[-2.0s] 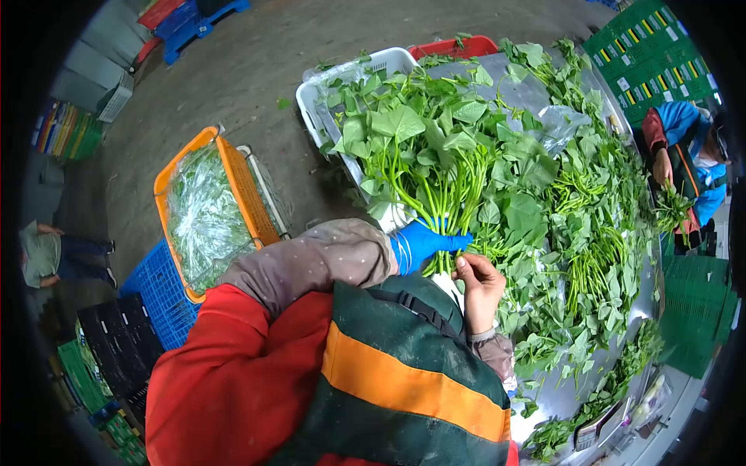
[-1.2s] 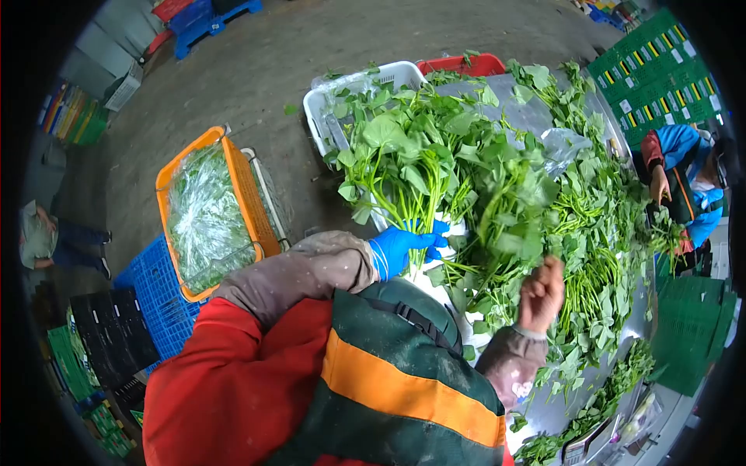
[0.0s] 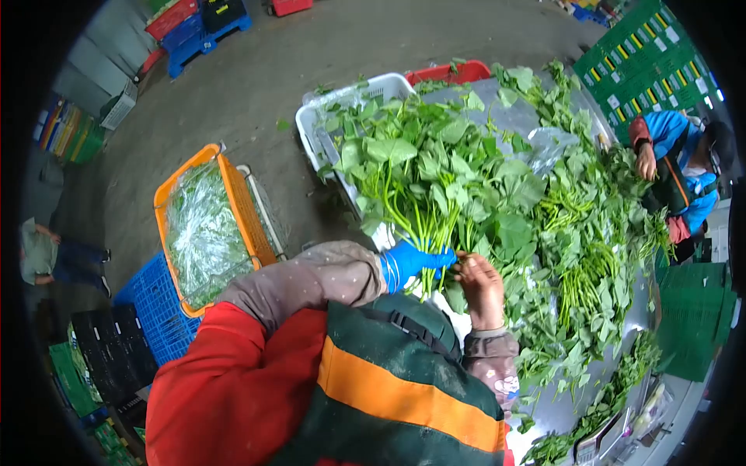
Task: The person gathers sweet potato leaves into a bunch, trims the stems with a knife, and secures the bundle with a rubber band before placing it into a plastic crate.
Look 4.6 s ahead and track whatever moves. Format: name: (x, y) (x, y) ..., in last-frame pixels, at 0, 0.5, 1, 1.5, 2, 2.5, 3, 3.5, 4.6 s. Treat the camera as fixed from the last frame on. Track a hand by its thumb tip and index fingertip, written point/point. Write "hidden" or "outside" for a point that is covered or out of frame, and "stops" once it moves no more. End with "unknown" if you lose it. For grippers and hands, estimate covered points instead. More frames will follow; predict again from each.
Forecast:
large bunch of sweet potato leaves: (422, 198) (403, 198) (413, 191) (414, 190) (419, 190) (416, 193) (400, 193) (419, 198) (423, 191)
left hand: (451, 257)/(454, 251) (453, 261)/(452, 259) (451, 262)/(453, 257) (459, 265)/(450, 265) (457, 268)/(458, 256) (455, 270)/(456, 259) (439, 274)/(446, 261) (443, 259)/(452, 258) (448, 253)/(452, 249)
right hand: (477, 260)/(473, 256) (485, 261)/(485, 266) (488, 242)/(479, 254) (444, 285)/(447, 289) (467, 273)/(463, 264) (454, 278)/(456, 271) (446, 312)/(452, 310) (479, 279)/(492, 279) (466, 254)/(471, 262)

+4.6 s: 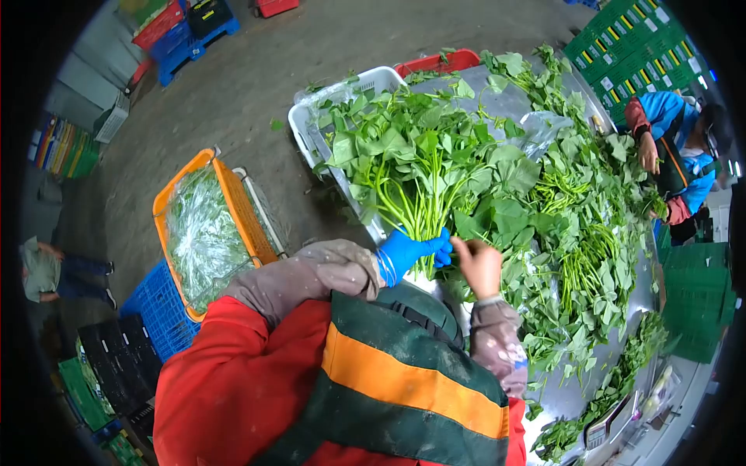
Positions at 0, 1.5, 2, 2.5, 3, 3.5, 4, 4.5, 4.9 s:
large bunch of sweet potato leaves: (414, 181) (400, 172) (424, 183) (432, 183) (423, 182) (412, 184) (429, 186) (423, 187) (426, 193)
left hand: (443, 241)/(446, 237) (451, 249)/(452, 243) (449, 253)/(455, 249) (452, 259)/(458, 241) (450, 259)/(452, 241) (445, 242)/(449, 239) (448, 253)/(450, 238) (454, 256)/(452, 249) (449, 260)/(451, 251)
right hand: (462, 241)/(467, 249) (529, 278)/(517, 284) (451, 264)/(441, 277) (458, 244)/(459, 244) (463, 244)/(456, 242) (462, 254)/(463, 249) (453, 242)/(457, 250) (466, 223)/(478, 212) (478, 267)/(475, 256)

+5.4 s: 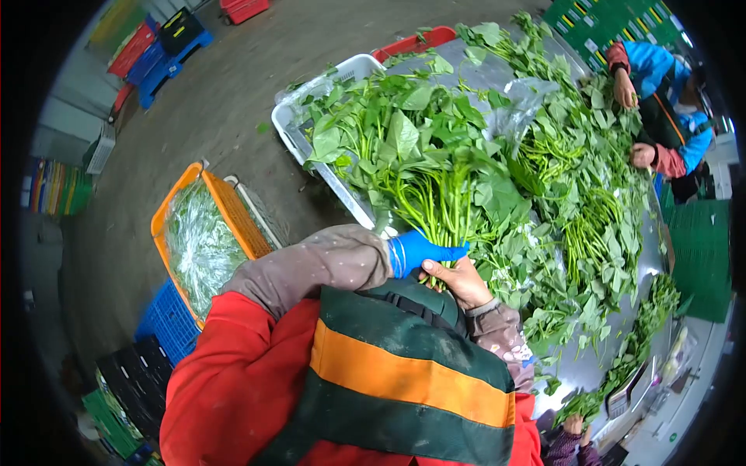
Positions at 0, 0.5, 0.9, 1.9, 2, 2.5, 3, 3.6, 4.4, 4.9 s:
large bunch of sweet potato leaves: (431, 186) (414, 185) (418, 262) (423, 281) (421, 278) (518, 238) (637, 374) (589, 367) stops
knife with a wooden handle: hidden hidden (519, 332) (518, 294) stops
smaller bunch of sweet potato leaves: hidden hidden hidden hidden hidden hidden hidden hidden (395, 131) (379, 137)
left hand: (464, 247)/(462, 255) (455, 284)/(478, 269) (503, 258)/(491, 260) (498, 256)/(491, 245) (506, 250)/(504, 242) (554, 332)/(588, 349) (520, 356)/(532, 343) (501, 351)/(507, 335) (414, 187)/(409, 194) (402, 190)/(387, 184)
right hand: (427, 261)/(425, 261) (462, 290)/(448, 304) (532, 342)/(537, 338) (520, 312)/(540, 294) (538, 308)/(564, 280) (518, 323)/(527, 316) (605, 397)/(605, 397) (573, 404)/(585, 410) (431, 187)/(442, 197) (457, 186)/(466, 186)

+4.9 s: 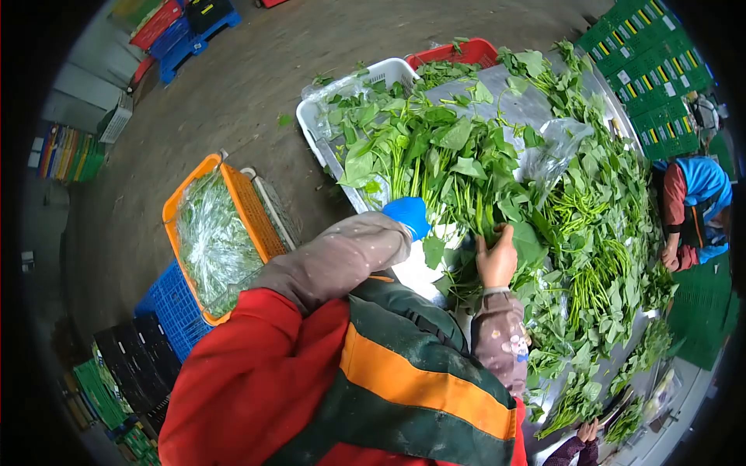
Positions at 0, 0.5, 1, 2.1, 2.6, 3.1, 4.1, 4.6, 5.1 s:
smaller bunch of sweet potato leaves: (414, 169) (446, 179) (489, 240) (576, 312) (441, 219) (431, 189) (383, 164) (378, 165) (420, 194)
left hand: (429, 226)/(414, 217) (435, 242)/(444, 220) (449, 266)/(446, 258) (458, 319)/(461, 302) (473, 237)/(487, 255) (474, 251)/(482, 239) (402, 168)/(420, 188) (419, 195)/(435, 188) (463, 237)/(474, 227)
right hand: (484, 235)/(493, 236) (472, 241)/(474, 236) (472, 265)/(466, 258) (565, 322)/(566, 315) (463, 277)/(458, 287) (502, 268)/(507, 266) (428, 290)/(427, 284) (486, 242)/(493, 234) (475, 263)/(481, 260)

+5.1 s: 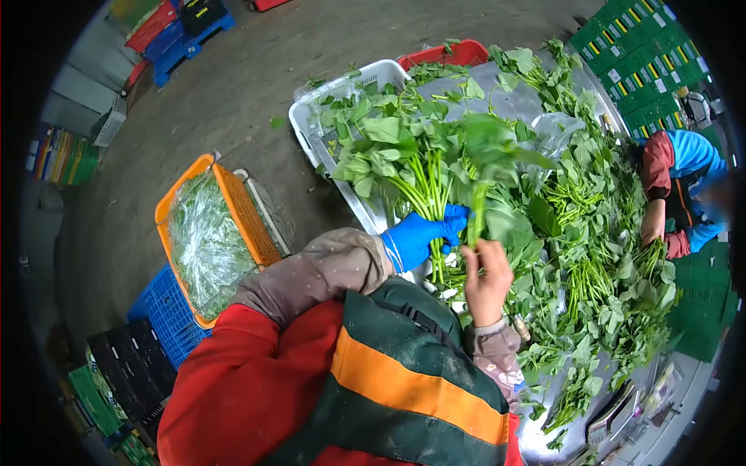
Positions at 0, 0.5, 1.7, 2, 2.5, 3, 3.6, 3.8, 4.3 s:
smaller bunch of sweet potato leaves: (414, 181) (402, 163) (394, 169) (400, 182) (369, 160) (393, 183) (400, 190) (398, 191) (361, 164)
left hand: (458, 223)/(469, 214) (418, 187)/(433, 186) (443, 215)/(447, 206) (437, 228)/(442, 217) (411, 198)/(417, 194) (427, 236)/(426, 232) (431, 251)/(434, 233) (430, 253)/(433, 233) (389, 203)/(393, 194)
right hand: (471, 249)/(478, 246) (451, 283)/(454, 282) (460, 254)/(466, 246) (431, 260)/(434, 252) (497, 267)/(495, 259) (419, 222)/(431, 220) (434, 229)/(436, 227) (435, 237)/(439, 236) (437, 296)/(436, 284)

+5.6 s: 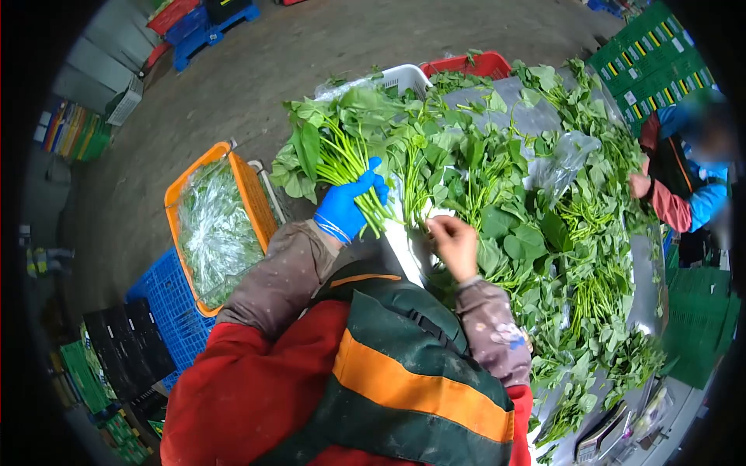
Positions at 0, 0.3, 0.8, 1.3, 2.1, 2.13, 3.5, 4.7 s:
smaller bunch of sweet potato leaves: (340, 157) (336, 164) (365, 174) (391, 184) (368, 166) (361, 161) (341, 157) (456, 173)
left hand: (368, 177)/(378, 163) (365, 183)/(371, 173) (404, 198)/(403, 186) (434, 217)/(439, 208) (415, 195)/(408, 177) (410, 190)/(404, 174) (370, 187)/(377, 177) (469, 219)/(470, 211)
right hand: (431, 224)/(437, 213) (410, 218)/(423, 218) (485, 235)/(480, 231) (439, 250)/(441, 249) (451, 257)/(453, 266) (454, 260)/(458, 271) (501, 211)/(499, 213) (528, 236)/(511, 240)

